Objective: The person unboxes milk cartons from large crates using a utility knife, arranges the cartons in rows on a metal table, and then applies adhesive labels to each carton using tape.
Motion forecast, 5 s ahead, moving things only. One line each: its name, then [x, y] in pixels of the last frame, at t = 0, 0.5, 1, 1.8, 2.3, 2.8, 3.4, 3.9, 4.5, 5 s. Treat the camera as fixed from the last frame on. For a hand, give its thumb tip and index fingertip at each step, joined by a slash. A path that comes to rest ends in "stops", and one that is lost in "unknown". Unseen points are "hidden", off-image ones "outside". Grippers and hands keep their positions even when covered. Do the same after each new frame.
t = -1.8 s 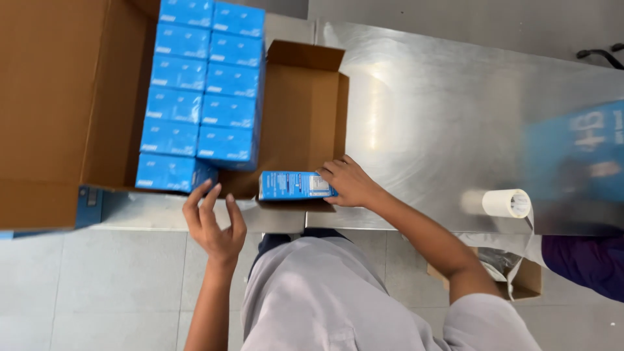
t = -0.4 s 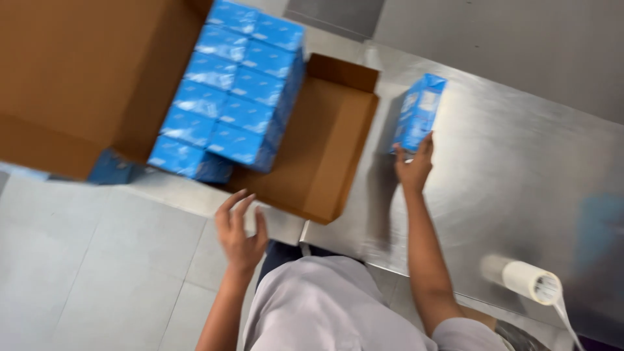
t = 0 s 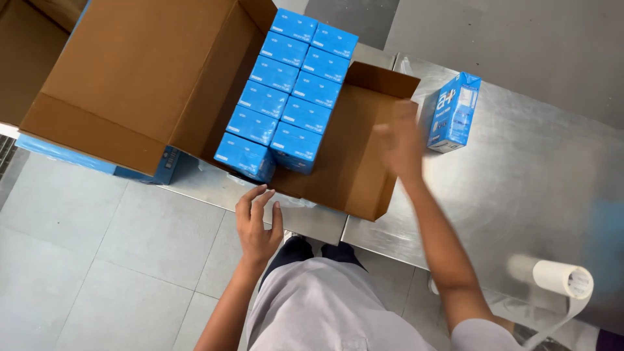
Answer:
blue milk carton: [295, 147] [331, 153] [417, 197] [439, 184] [446, 123] [445, 119] [479, 121] stops
blue milk carton: [306, 115] [306, 115] [306, 115] [306, 115] [306, 115] [306, 115] [286, 124] [335, 167] [482, 205] [519, 177]
left hand: [275, 202]/[272, 189] [275, 200]/[272, 189] [284, 193]/[284, 183] [303, 184]/[304, 173] [298, 196]/[298, 185] [298, 195]/[297, 184] [302, 202]/[301, 191] [310, 200]/[313, 191] [416, 215]/[421, 193] [450, 209]/[444, 187]
right hand: [380, 131]/[402, 108] [338, 175]/[354, 143] [413, 218]/[433, 195] [413, 188]/[429, 196] [439, 139]/[443, 127] [442, 132]/[442, 121] [288, 161]/[300, 121] [334, 193]/[347, 162] [467, 223]/[482, 204] [478, 187]/[489, 186]

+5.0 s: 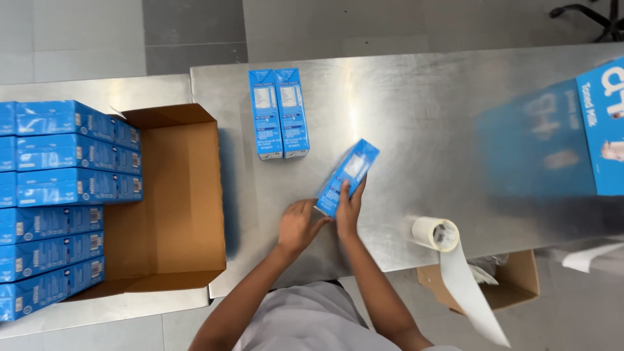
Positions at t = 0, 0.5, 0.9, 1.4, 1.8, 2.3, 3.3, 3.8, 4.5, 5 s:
blue milk carton: [347, 177] [313, 124] [306, 118] [290, 130] stops
blue milk carton: [68, 185] [68, 185] [68, 185] [68, 185] [117, 223] [225, 235] [340, 153] [323, 106] [310, 134] [310, 134]
blue milk carton: [68, 152] [68, 152] [68, 152] [68, 152] [68, 152] [68, 152] [68, 152] [68, 152] [68, 152] [78, 214]
left hand: [328, 218]/[315, 198] [299, 181]/[284, 154] [302, 183]/[284, 154] [224, 274]/[209, 271] [144, 326]/[114, 337] [186, 298]/[164, 303] [302, 206]/[300, 184] [290, 171]/[300, 141] [289, 277]/[287, 261] [131, 346]/[130, 340]
right hand: [345, 182]/[363, 171] [317, 124]/[325, 109] [310, 117]/[316, 102] [177, 223]/[164, 191] [130, 248]/[109, 215] [256, 251]/[263, 224] [338, 167]/[350, 156] [330, 119]/[331, 106] [220, 177]/[218, 149] [113, 220]/[90, 192]

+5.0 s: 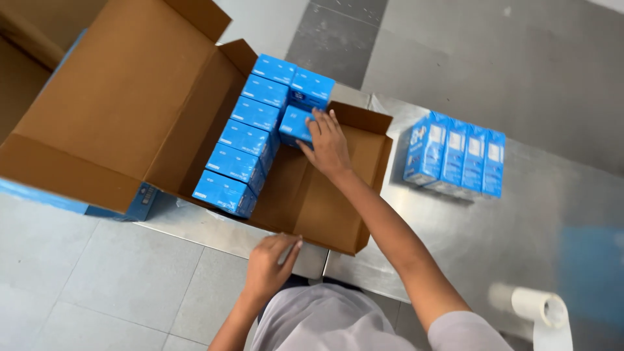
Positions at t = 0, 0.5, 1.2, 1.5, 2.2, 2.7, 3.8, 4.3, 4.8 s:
blue milk carton: [298, 126] [386, 196] [472, 213] [487, 172] [485, 148] [501, 147] stops
blue milk carton: [312, 87] [312, 87] [312, 87] [312, 87] [312, 87] [312, 87] [402, 199] [497, 220] [522, 172]
left hand: [301, 245]/[299, 240] [359, 231]/[359, 230] [444, 221]/[446, 213] [422, 215]/[424, 209] [417, 220]/[418, 215] [411, 229]/[413, 223] [373, 208]/[374, 202] [420, 225]/[423, 218] [424, 225]/[427, 218]
right hand: [298, 145]/[309, 115] [394, 224]/[415, 207] [460, 219]/[468, 222] [479, 185]/[481, 179] [475, 160]/[471, 152] [429, 139]/[445, 124] [413, 221]/[430, 204] [476, 229]/[485, 238] [508, 185]/[512, 181]

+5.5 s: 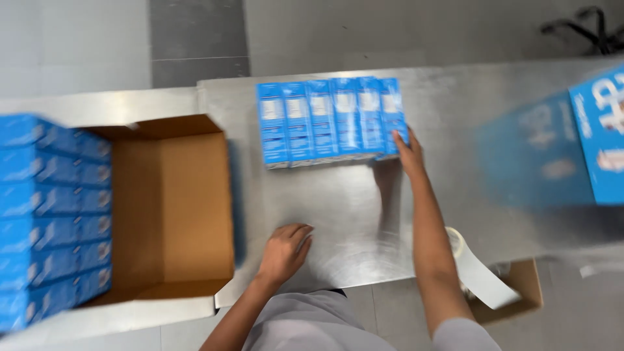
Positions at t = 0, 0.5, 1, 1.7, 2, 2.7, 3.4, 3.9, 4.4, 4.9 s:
blue milk carton: [393, 116] [372, 109] stops
blue milk carton: [47, 301] [47, 301] [98, 297] [308, 207] [305, 202] [280, 190] [268, 208] [268, 208] [268, 208] [273, 181]
blue milk carton: [47, 264] [47, 264] [47, 264] [47, 264] [47, 264] [47, 264] [47, 264] [75, 269] [159, 253] [187, 243]
left hand: [310, 237]/[310, 228] [235, 317]/[217, 314] [161, 322]/[142, 334] [265, 231]/[261, 222] [280, 235]/[274, 222] [290, 233]/[276, 210] [262, 266]/[263, 259] [188, 299]/[195, 299] [182, 270]/[157, 243] [183, 255]/[174, 226]
right hand: [395, 132]/[402, 124] [147, 278]/[128, 255] [134, 298]/[133, 277] [350, 180]/[362, 172] [295, 213]/[324, 190] [277, 204]/[291, 172] [161, 233]/[154, 200] [101, 286]/[94, 258] [213, 256]/[212, 230] [276, 198]/[298, 171]

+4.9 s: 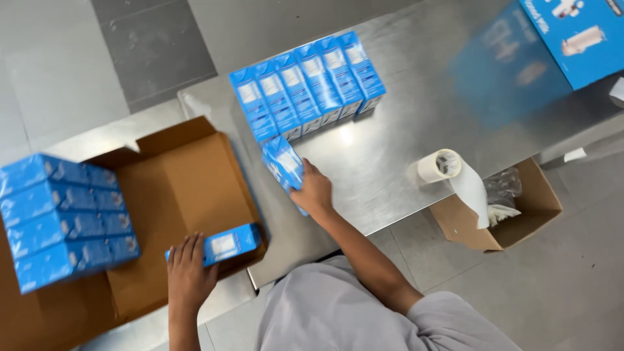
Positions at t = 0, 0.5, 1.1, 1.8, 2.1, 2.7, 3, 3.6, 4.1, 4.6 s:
blue milk carton: [287, 171] [393, 141] [394, 134] stops
blue milk carton: [216, 248] [212, 246] [316, 164] [324, 175] [341, 157] [363, 138] [371, 135] [381, 133] stops
blue milk carton: [66, 261] [66, 261] [66, 261] [66, 261] [66, 261] [66, 261] [66, 261] [85, 234] [228, 207] [336, 159]
left hand: [215, 261]/[201, 234] [205, 260]/[201, 231] [318, 183]/[295, 174] [267, 216]/[259, 210] [254, 223]/[246, 218] [248, 230]/[240, 226] [244, 237]/[235, 234] [170, 303]/[156, 302] [205, 246]/[188, 238] [313, 212]/[302, 190]
right hand: [294, 188]/[309, 157] [387, 155]/[411, 134] [385, 159]/[411, 134] [304, 189]/[334, 160] [336, 166]/[353, 145] [356, 149]/[365, 131] [346, 145]/[354, 127] [110, 256]/[77, 230] [264, 212]/[262, 185] [345, 161]/[355, 144]

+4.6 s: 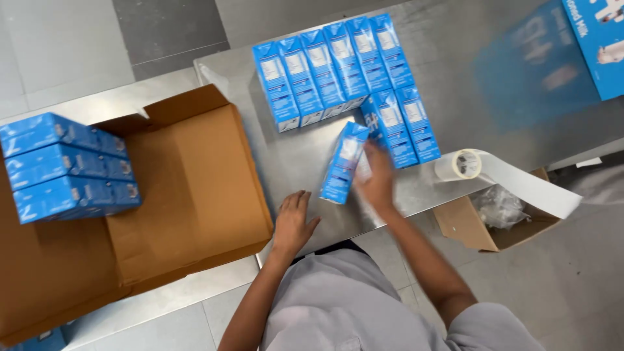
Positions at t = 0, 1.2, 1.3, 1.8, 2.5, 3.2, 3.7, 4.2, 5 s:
blue milk carton: [344, 163] [358, 142] [359, 143] [368, 149] stops
blue milk carton: [66, 198] [66, 198] [66, 198] [66, 198] [127, 217] [331, 184] [336, 176] [333, 157] [301, 191]
left hand: [316, 215]/[306, 193] [363, 189]/[351, 185] [363, 190]/[352, 184] [315, 243]/[310, 235] [214, 268]/[207, 262] [321, 237]/[311, 196] [327, 221]/[320, 188] [340, 202]/[325, 173] [273, 279]/[269, 267]
right hand: [353, 165]/[364, 148] [364, 187]/[353, 166] [365, 187]/[354, 166] [209, 207]/[194, 170] [176, 229]/[169, 199] [323, 209]/[334, 173] [341, 218]/[335, 185] [354, 197]/[337, 164] [151, 201]/[126, 168]

